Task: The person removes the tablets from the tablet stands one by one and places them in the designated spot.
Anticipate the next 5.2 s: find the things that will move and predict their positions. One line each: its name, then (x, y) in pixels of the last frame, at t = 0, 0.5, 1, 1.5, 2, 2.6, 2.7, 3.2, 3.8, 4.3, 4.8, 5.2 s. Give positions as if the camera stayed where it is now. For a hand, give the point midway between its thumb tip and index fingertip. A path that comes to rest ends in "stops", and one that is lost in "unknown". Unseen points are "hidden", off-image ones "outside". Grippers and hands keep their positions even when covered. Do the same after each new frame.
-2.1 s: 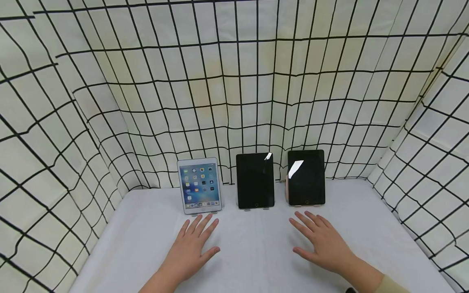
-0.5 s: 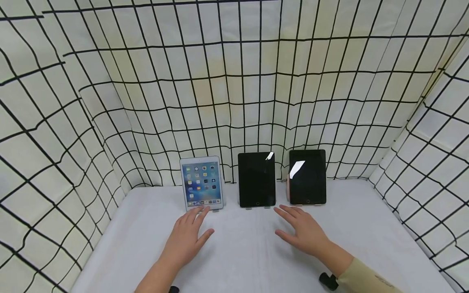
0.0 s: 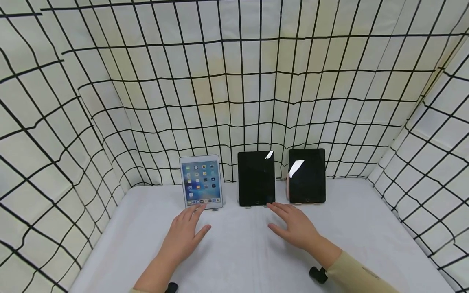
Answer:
left hand: (199, 215) (193, 210) (187, 205) (180, 202) (179, 198) (177, 192) (177, 190) (175, 185) (175, 182) unknown
right hand: (258, 214) (253, 210) (249, 206) (244, 206) (236, 199) (228, 191) (227, 191) (221, 186) (214, 179) (210, 178) stops

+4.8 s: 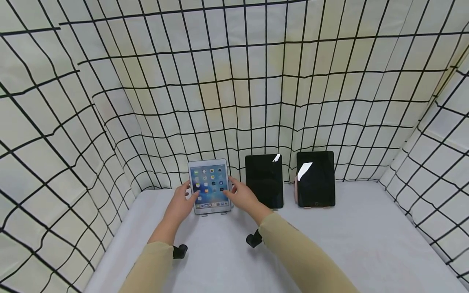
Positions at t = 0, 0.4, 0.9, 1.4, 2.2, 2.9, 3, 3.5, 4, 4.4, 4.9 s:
white tablet with lit screen: (210, 186) (209, 187) (209, 187) (208, 187) (210, 189) (210, 196) (211, 196) (213, 203) (215, 209) (214, 213) (213, 219)
left hand: (185, 185) (183, 187) (181, 187) (180, 185) (182, 186) (181, 191) (181, 192) (184, 196) (185, 202) (185, 207) (185, 212)
right hand: (217, 183) (218, 183) (219, 182) (219, 181) (221, 180) (221, 186) (221, 188) (224, 193) (227, 199) (226, 203) (225, 208)

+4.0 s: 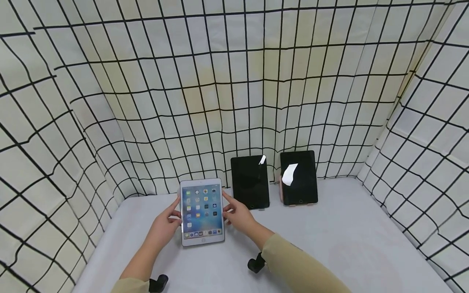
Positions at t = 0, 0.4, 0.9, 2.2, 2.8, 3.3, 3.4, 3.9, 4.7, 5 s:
white tablet with lit screen: (202, 212) (201, 216) (201, 222) (196, 243) (195, 250) stops
left hand: (172, 207) (171, 211) (171, 217) (166, 239) (166, 246) stops
right hand: (213, 201) (213, 205) (213, 211) (208, 230) (207, 239) (208, 241) stops

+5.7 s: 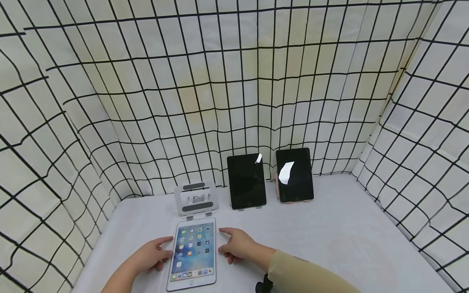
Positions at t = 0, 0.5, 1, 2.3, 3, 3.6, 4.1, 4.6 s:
left hand: (165, 245) (166, 238) (178, 231) (201, 214) (208, 204) (217, 194) (219, 186) (221, 182)
right hand: (210, 240) (217, 241) (232, 233) (268, 206) (264, 196) (259, 188) (254, 182) (252, 177)

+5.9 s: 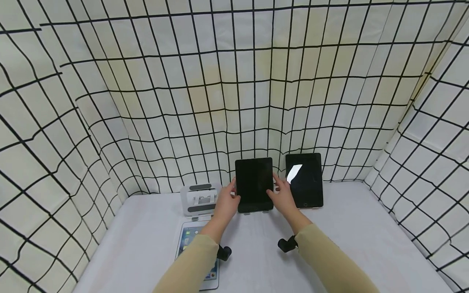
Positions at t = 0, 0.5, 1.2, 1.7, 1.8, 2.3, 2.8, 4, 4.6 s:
black tablet: (254, 185) (254, 185) (254, 186) (254, 186) (254, 186) (254, 186) (255, 190) (257, 203) (258, 212)
left hand: (229, 186) (228, 184) (227, 182) (227, 182) (226, 183) (227, 184) (227, 188) (227, 201) (227, 209)
right hand: (261, 181) (262, 182) (264, 181) (265, 181) (264, 181) (265, 181) (265, 185) (268, 196) (268, 204)

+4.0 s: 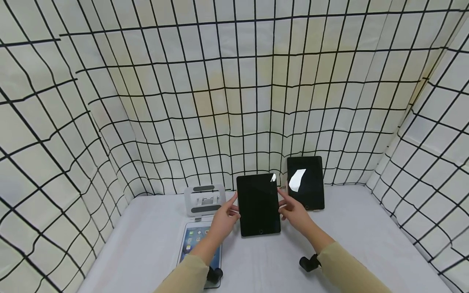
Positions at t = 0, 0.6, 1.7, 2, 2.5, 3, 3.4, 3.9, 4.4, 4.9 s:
black tablet: (259, 204) (259, 213) (261, 238) (262, 243) (262, 247) stops
left hand: (230, 202) (230, 209) (231, 233) (231, 237) (231, 241) (231, 244) stops
right hand: (270, 198) (269, 206) (271, 229) (272, 233) (271, 237) stops

